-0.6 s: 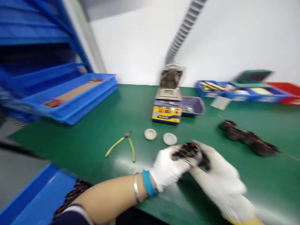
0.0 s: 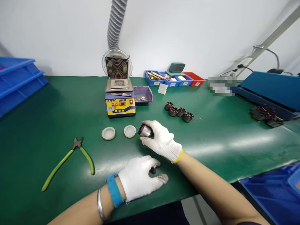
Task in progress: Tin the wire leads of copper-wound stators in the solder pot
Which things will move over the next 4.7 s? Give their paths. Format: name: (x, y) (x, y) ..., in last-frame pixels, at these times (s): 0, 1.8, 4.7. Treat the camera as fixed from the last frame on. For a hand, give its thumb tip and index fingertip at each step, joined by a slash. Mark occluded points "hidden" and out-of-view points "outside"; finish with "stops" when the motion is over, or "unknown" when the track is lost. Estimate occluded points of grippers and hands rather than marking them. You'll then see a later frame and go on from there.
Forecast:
copper-wound stator: (146, 131) (112, 68) hidden
left hand: (165, 177)/(158, 173) (162, 173)/(153, 170) (166, 163)/(170, 156)
right hand: (143, 138)/(142, 123) (117, 75)/(114, 76) (185, 120)/(188, 117)

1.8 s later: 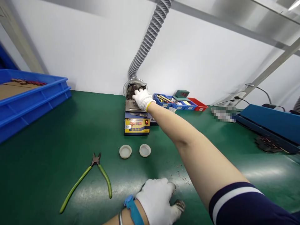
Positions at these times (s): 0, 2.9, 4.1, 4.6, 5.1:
copper-wound stator: hidden (197, 141) hidden hidden (147, 160)
left hand: (183, 204)/(171, 199) (190, 192)/(193, 184) unknown
right hand: (138, 99)/(134, 98) (195, 145)/(199, 142) unknown

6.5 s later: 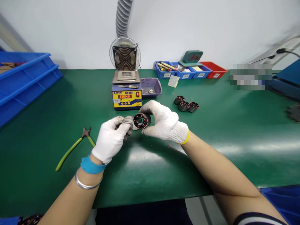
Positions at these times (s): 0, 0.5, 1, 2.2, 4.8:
copper-wound stator: (142, 121) (146, 119) (145, 115) (120, 57) hidden
left hand: (130, 121)/(127, 124) (166, 176)/(160, 179) (166, 169)/(155, 176) (172, 171)/(165, 160) (146, 175)/(154, 164)
right hand: (143, 127)/(140, 111) (146, 126)/(144, 115) (145, 121)/(140, 109) (125, 65)/(122, 63) (179, 113)/(190, 99)

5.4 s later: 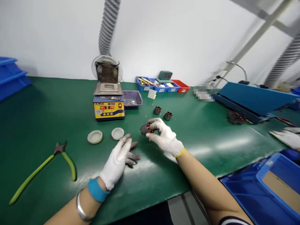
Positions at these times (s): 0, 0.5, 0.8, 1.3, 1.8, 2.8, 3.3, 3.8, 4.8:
copper-wound stator: (147, 129) (131, 149) (124, 140) (127, 146) (127, 144) (138, 144) (138, 136) (125, 130) hidden
left hand: (136, 140)/(133, 138) (128, 135)/(135, 152) (109, 129)/(119, 134) (117, 128)/(122, 134) (138, 145)/(128, 137) (129, 144)/(127, 150) (138, 180)/(139, 182) (142, 174)/(138, 174) (142, 171)/(145, 159)
right hand: (145, 133)/(147, 130) (129, 136)/(133, 141) (124, 134)/(124, 138) (124, 135)/(126, 140) (132, 150)/(129, 134) (138, 149)/(137, 136) (136, 140)/(136, 129) (127, 136)/(123, 125) unknown

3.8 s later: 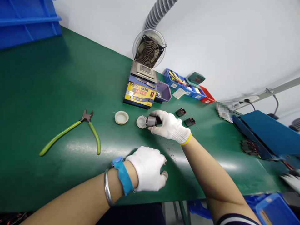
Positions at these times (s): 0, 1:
left hand: (167, 173)/(158, 170) (166, 170)/(166, 157)

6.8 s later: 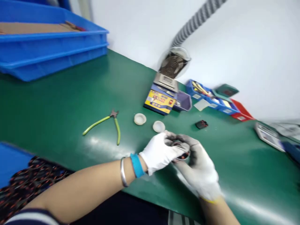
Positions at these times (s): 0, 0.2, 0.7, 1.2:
copper-wound stator: (182, 151) (186, 151) (197, 154) (192, 146)
left hand: (188, 144)/(182, 141) (193, 154)/(180, 130) (186, 152)/(175, 150) (180, 143)/(175, 149)

